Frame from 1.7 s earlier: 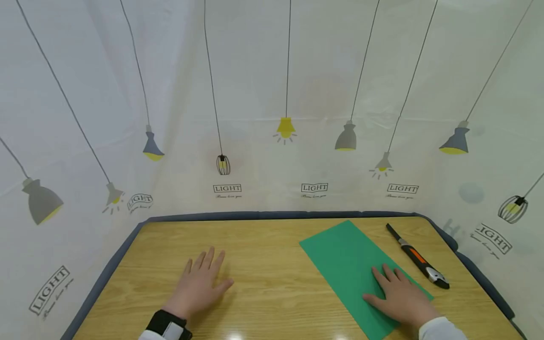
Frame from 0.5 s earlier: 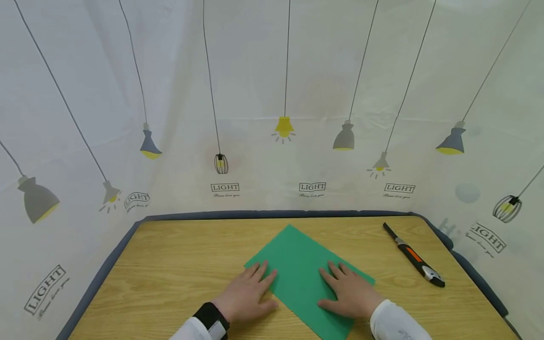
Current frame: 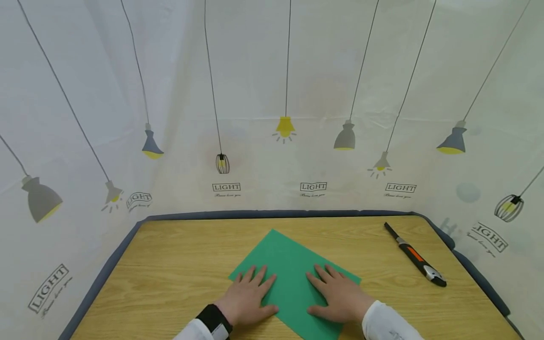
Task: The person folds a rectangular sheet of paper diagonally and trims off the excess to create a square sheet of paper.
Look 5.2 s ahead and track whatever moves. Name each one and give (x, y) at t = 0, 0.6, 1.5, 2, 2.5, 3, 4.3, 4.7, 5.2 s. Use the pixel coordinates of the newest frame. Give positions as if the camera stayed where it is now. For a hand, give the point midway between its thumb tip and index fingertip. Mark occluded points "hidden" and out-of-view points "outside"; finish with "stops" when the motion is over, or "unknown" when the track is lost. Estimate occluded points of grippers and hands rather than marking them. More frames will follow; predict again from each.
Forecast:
green paper sheet: (292, 279) (275, 279) (272, 280) (272, 280) (271, 277) (270, 274) (269, 268) stops
left hand: (278, 285) (264, 284) (268, 293) (270, 293) (269, 292) (267, 286) (260, 259) (264, 263) (272, 274)
right hand: (305, 286) (310, 295) (306, 299) (305, 298) (308, 287) (321, 271) (325, 283) (322, 279) (320, 277)

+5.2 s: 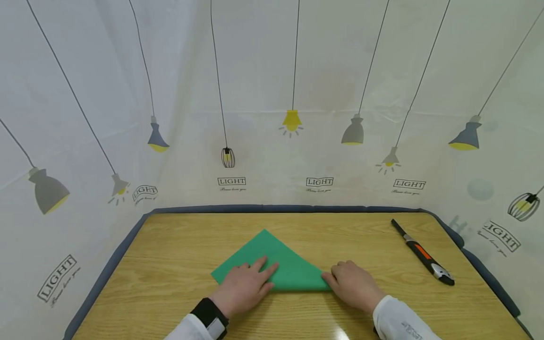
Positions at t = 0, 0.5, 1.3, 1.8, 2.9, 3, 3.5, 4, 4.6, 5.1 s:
right hand: (325, 274) (313, 269) (296, 282) (300, 278) (320, 276) (319, 275) (327, 271) (337, 279) (337, 283) (337, 285)

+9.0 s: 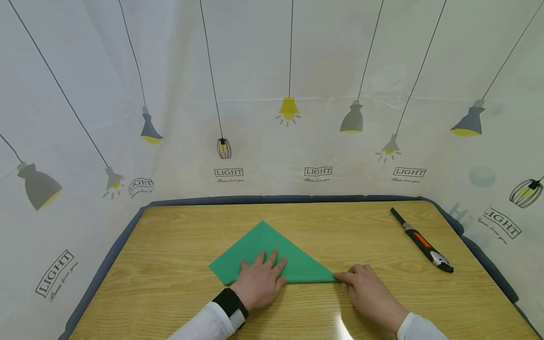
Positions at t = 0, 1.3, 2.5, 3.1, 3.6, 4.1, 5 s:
right hand: (338, 274) (338, 274) (285, 275) (281, 283) stops

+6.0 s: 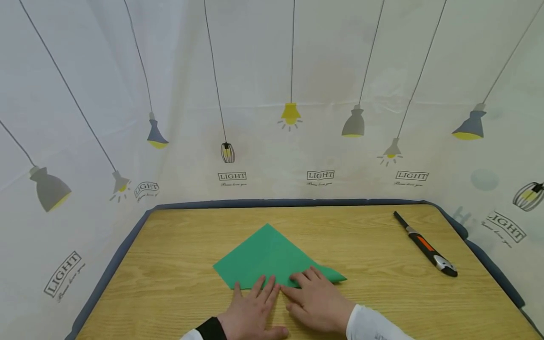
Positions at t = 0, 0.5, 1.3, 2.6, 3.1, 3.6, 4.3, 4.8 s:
green paper sheet: (272, 263) (272, 263) (272, 263) (273, 263) (273, 263) (273, 263) (290, 261) (291, 261)
right hand: (282, 288) (282, 289) (297, 289) (332, 290) (340, 290) (347, 287) (307, 292) (306, 294)

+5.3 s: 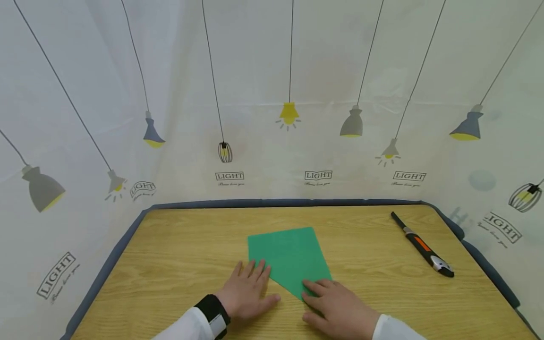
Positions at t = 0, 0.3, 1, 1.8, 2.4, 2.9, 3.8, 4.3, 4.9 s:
green paper sheet: (293, 264) (296, 267) (298, 269) (299, 269) (299, 269) (299, 270) (298, 255) (296, 246) (298, 236)
left hand: (276, 275) (278, 269) (279, 271) (268, 255) (260, 239) (257, 235) (258, 230) (253, 224) (263, 225)
right hand: (300, 298) (296, 300) (317, 272) (319, 257) (319, 254) (319, 255) (322, 239) (314, 231) (318, 225)

